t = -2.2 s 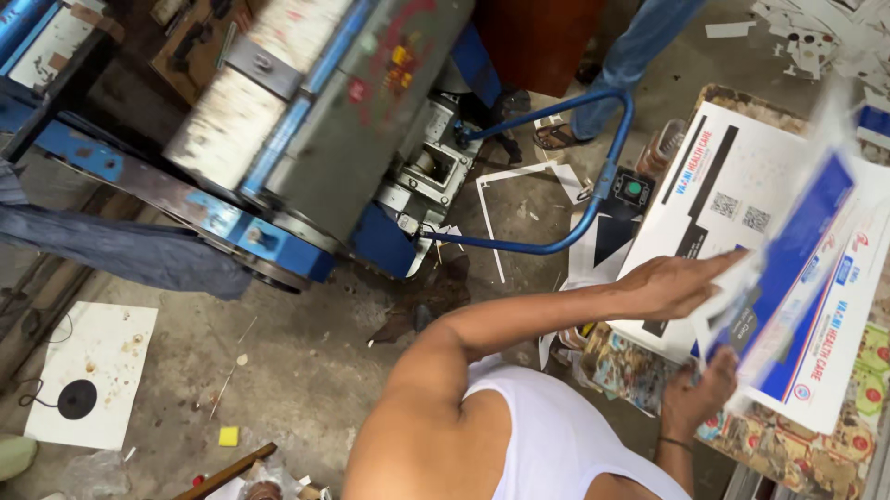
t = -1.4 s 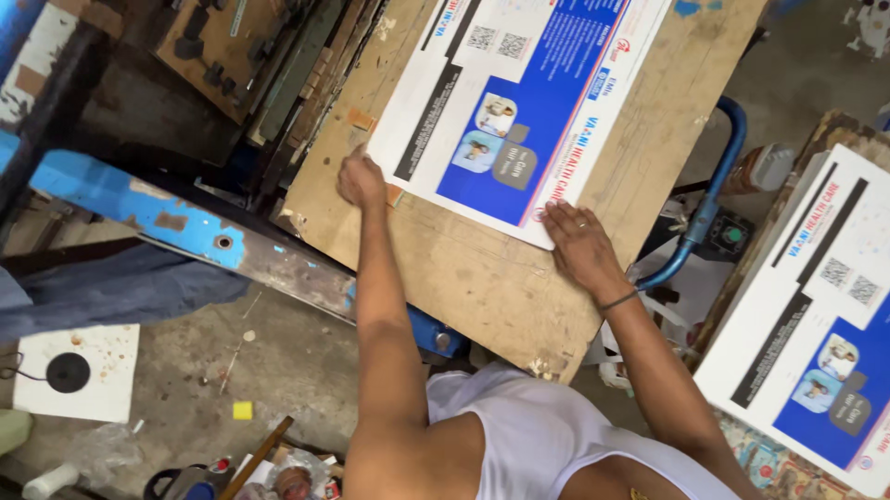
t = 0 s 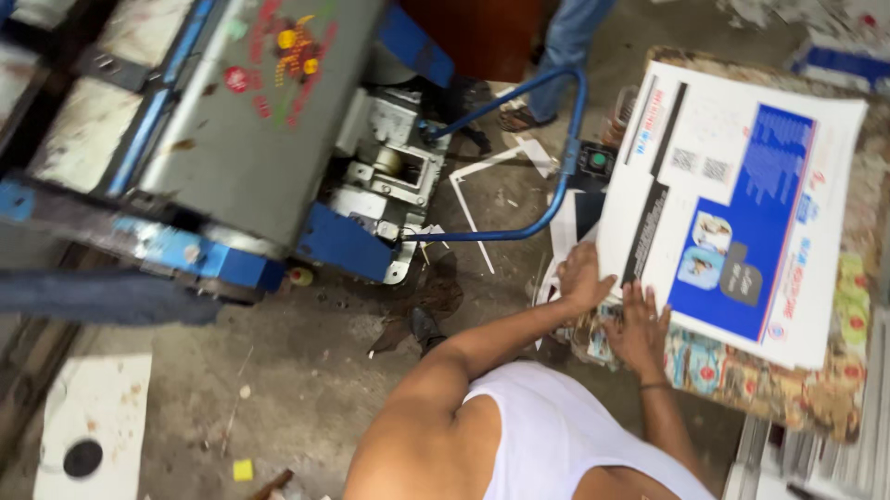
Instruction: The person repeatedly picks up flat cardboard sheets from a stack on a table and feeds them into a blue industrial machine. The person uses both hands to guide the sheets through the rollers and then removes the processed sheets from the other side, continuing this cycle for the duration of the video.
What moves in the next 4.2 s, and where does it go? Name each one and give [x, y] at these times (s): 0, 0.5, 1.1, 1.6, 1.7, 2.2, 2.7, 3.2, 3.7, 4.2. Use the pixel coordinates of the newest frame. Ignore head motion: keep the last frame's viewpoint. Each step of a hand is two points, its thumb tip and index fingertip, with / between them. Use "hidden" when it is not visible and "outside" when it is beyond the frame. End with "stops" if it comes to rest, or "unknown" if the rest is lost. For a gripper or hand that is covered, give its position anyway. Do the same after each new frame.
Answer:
printed blue and white cardboard sheet: [733, 211] [648, 151] [336, 59] hidden hidden hidden hidden [290, 19] hidden hidden
printed blue and white cardboard sheet: hidden [758, 250] [758, 250] [638, 117] [666, 131] [705, 185] [708, 196] [440, 28] [332, 51] hidden
printed blue and white cardboard sheet: hidden hidden hidden hidden hidden hidden [668, 179] [668, 179] [668, 179] [702, 158]
left hand: [617, 275]/[596, 236] [492, 184]/[503, 147] [238, 147]/[236, 143] [79, 175]/[79, 169] [86, 198]/[82, 187] [514, 233]/[522, 208] [656, 247]/[663, 194] [357, 128]/[356, 108] [238, 135]/[229, 140] [111, 200]/[108, 190]
right hand: [615, 314]/[648, 281] [607, 271]/[645, 256] [374, 153]/[360, 134] [632, 159]/[652, 145] [629, 187]/[656, 164] [753, 276]/[778, 250] [657, 312]/[685, 288] [534, 198]/[524, 161] [439, 133]/[436, 127] [633, 180]/[653, 161]

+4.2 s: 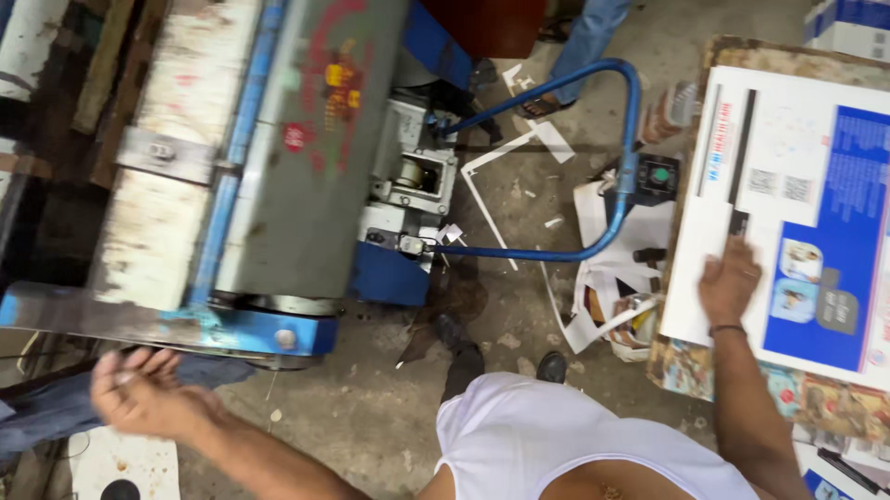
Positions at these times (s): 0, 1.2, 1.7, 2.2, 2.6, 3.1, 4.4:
printed blue and white cardboard sheet: [795, 222] [793, 263] [389, 107] [269, 102] hidden hidden hidden
printed blue and white cardboard sheet: hidden [793, 238] [793, 238] [793, 238] [793, 238] [796, 236] [369, 96]
left hand: [129, 361]/[123, 349] [671, 317]/[685, 272] [301, 210]/[297, 200] [177, 237]/[175, 231] [308, 298]/[309, 283] [694, 340]/[676, 303] [255, 197]/[250, 188]
right hand: [713, 248]/[738, 227] [751, 369]/[791, 351] [471, 233]/[447, 206] [565, 263]/[566, 258] [585, 374]/[569, 358] [764, 375]/[810, 348] [488, 216]/[484, 205]

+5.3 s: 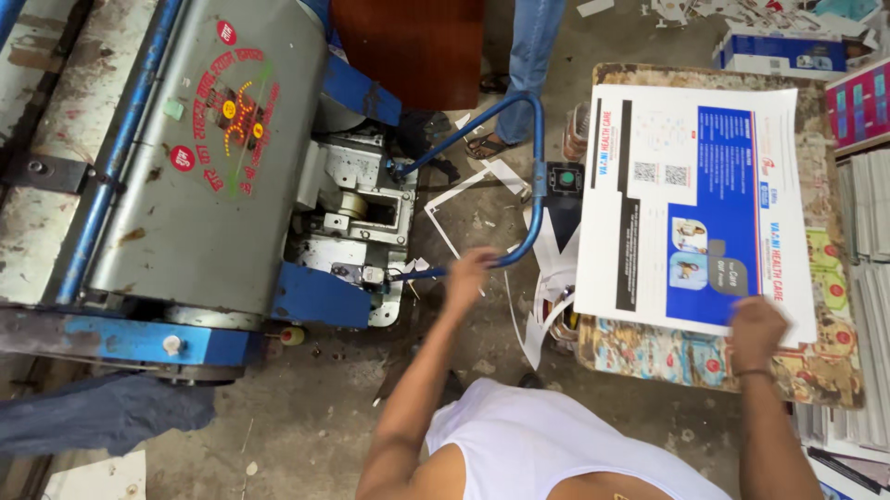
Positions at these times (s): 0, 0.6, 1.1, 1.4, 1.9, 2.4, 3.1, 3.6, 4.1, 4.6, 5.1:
printed blue and white cardboard sheet: [691, 211] [688, 193] [420, 79] [272, 96] hidden hidden hidden [310, 65] hidden hidden hidden
printed blue and white cardboard sheet: hidden [662, 176] [662, 176] [662, 176] [662, 176] [686, 206] [728, 185] [473, 87] [302, 114] hidden hidden
printed blue and white cardboard sheet: hidden hidden hidden hidden hidden hidden [668, 187] [668, 187] [668, 187] [688, 145] [692, 160]
left hand: [483, 264]/[491, 250] [631, 252]/[633, 204] [321, 187]/[317, 173] [221, 199]/[218, 194] [37, 259]/[42, 254] [413, 256]/[422, 247] [668, 253]/[683, 201] [333, 183]/[335, 167] [196, 188]/[192, 186] [246, 175]/[237, 159] [559, 240]/[558, 232]
right hand: [736, 302]/[725, 302] [653, 311]/[679, 285] [499, 218]/[480, 190] [363, 188]/[345, 171] [483, 267]/[472, 261] [643, 296]/[644, 273] [690, 309]/[719, 288] [495, 200]/[487, 178] [429, 155]/[430, 150] [602, 166]/[631, 141] [717, 230]/[741, 214]

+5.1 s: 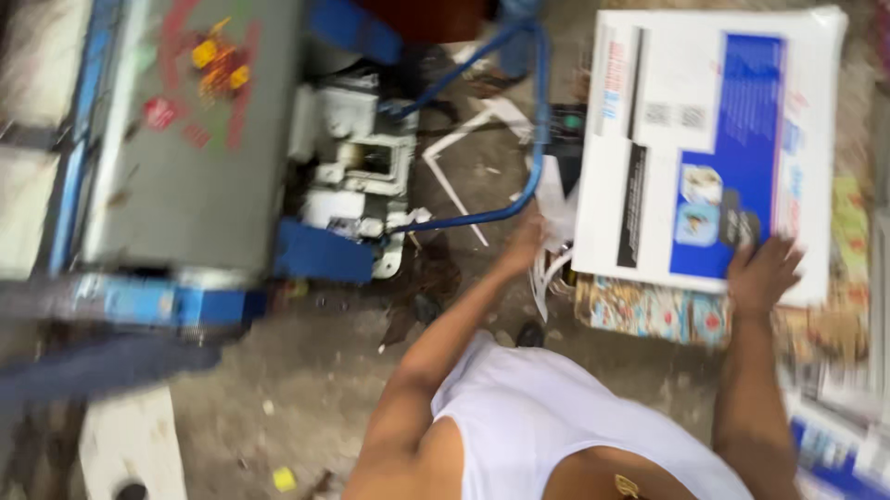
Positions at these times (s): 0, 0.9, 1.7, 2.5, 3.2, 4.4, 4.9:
printed blue and white cardboard sheet: [706, 153] [428, 14] hidden hidden [231, 69] hidden hidden
printed blue and white cardboard sheet: hidden [667, 154] [667, 154] [727, 196] [543, 57] hidden hidden
printed blue and white cardboard sheet: hidden hidden hidden hidden [647, 165] [647, 165] [725, 202]
left hand: [544, 232]/[544, 223] [317, 135]/[315, 116] [29, 191]/[29, 185] [604, 264]/[583, 229] [414, 146]/[423, 123] [104, 233]/[100, 222] [584, 261]/[580, 230]
right hand: [719, 239]/[751, 223] [493, 187]/[481, 153] [460, 202]/[463, 199] [666, 294]/[707, 266] [586, 224]/[608, 198] [475, 283]/[472, 278] [687, 283]/[731, 259]

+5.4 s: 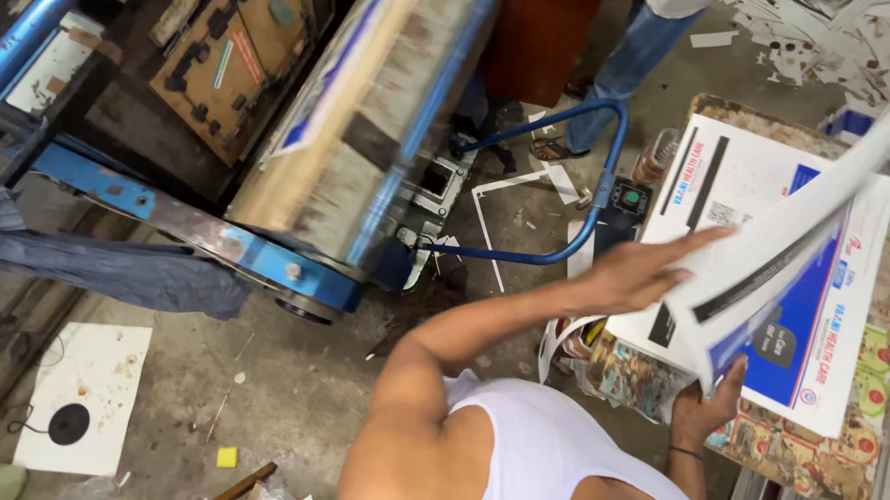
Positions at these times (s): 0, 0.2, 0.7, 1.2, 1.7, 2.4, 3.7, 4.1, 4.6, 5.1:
printed blue and white cardboard sheet: [779, 257] [642, 109] [381, 5] hidden hidden hidden hidden hidden hidden hidden
printed blue and white cardboard sheet: [737, 229] [737, 229] [737, 229] [737, 229] [759, 250] [766, 265] hidden hidden hidden [388, 52]
printed blue and white cardboard sheet: hidden hidden hidden hidden hidden [738, 231] [738, 231] [757, 259] [812, 282] [707, 130]
left hand: [676, 281]/[709, 233] [502, 172]/[515, 147] [304, 115]/[304, 106] [164, 119]/[164, 114] [481, 224]/[493, 216] [687, 287]/[718, 243] [178, 144]/[174, 140] [483, 226]/[493, 223] [692, 321]/[696, 281] [553, 170]/[568, 149]
right hand: [703, 366]/[745, 354] [649, 283]/[679, 264] [451, 143]/[440, 122] [551, 264]/[543, 252] [710, 327]/[717, 314] [690, 356]/[731, 343] [524, 269]/[523, 262] [676, 323]/[680, 309] [678, 361]/[710, 340] [665, 277]/[704, 258]

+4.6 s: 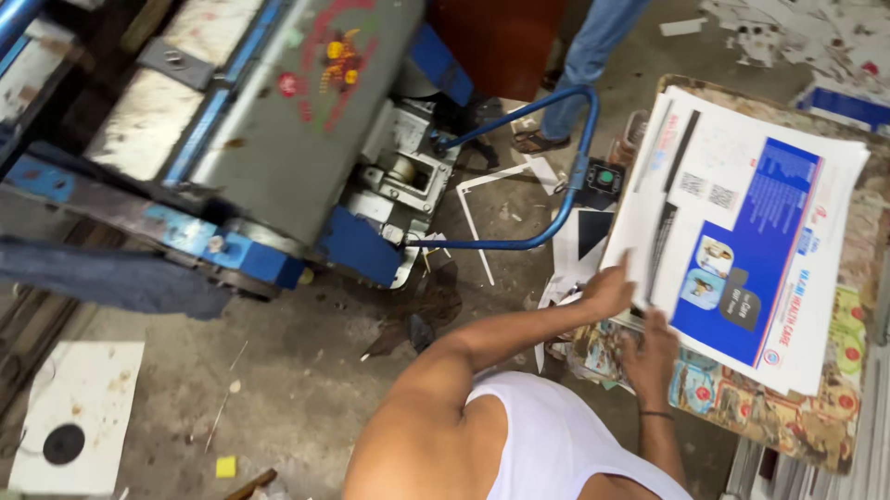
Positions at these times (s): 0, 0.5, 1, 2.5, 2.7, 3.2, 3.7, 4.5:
printed blue and white cardboard sheet: [737, 233] [604, 97] [332, 41] hidden hidden outside hidden hidden
printed blue and white cardboard sheet: hidden [703, 240] [703, 240] [738, 222] [746, 203] [702, 207] [705, 219] [679, 243]
left hand: [635, 290]/[632, 250] [466, 157]/[478, 133] [254, 140]/[254, 135] [641, 285]/[630, 241] [647, 293]/[655, 251] [428, 270]/[437, 264] [439, 293]/[456, 286] [564, 265]/[568, 265]
right hand: [628, 333]/[655, 306] [596, 248]/[627, 224] [384, 147]/[374, 128] [636, 327]/[659, 297] [665, 315]/[683, 292] [628, 287]/[645, 271] [630, 300]/[647, 282] [670, 383]/[664, 370]

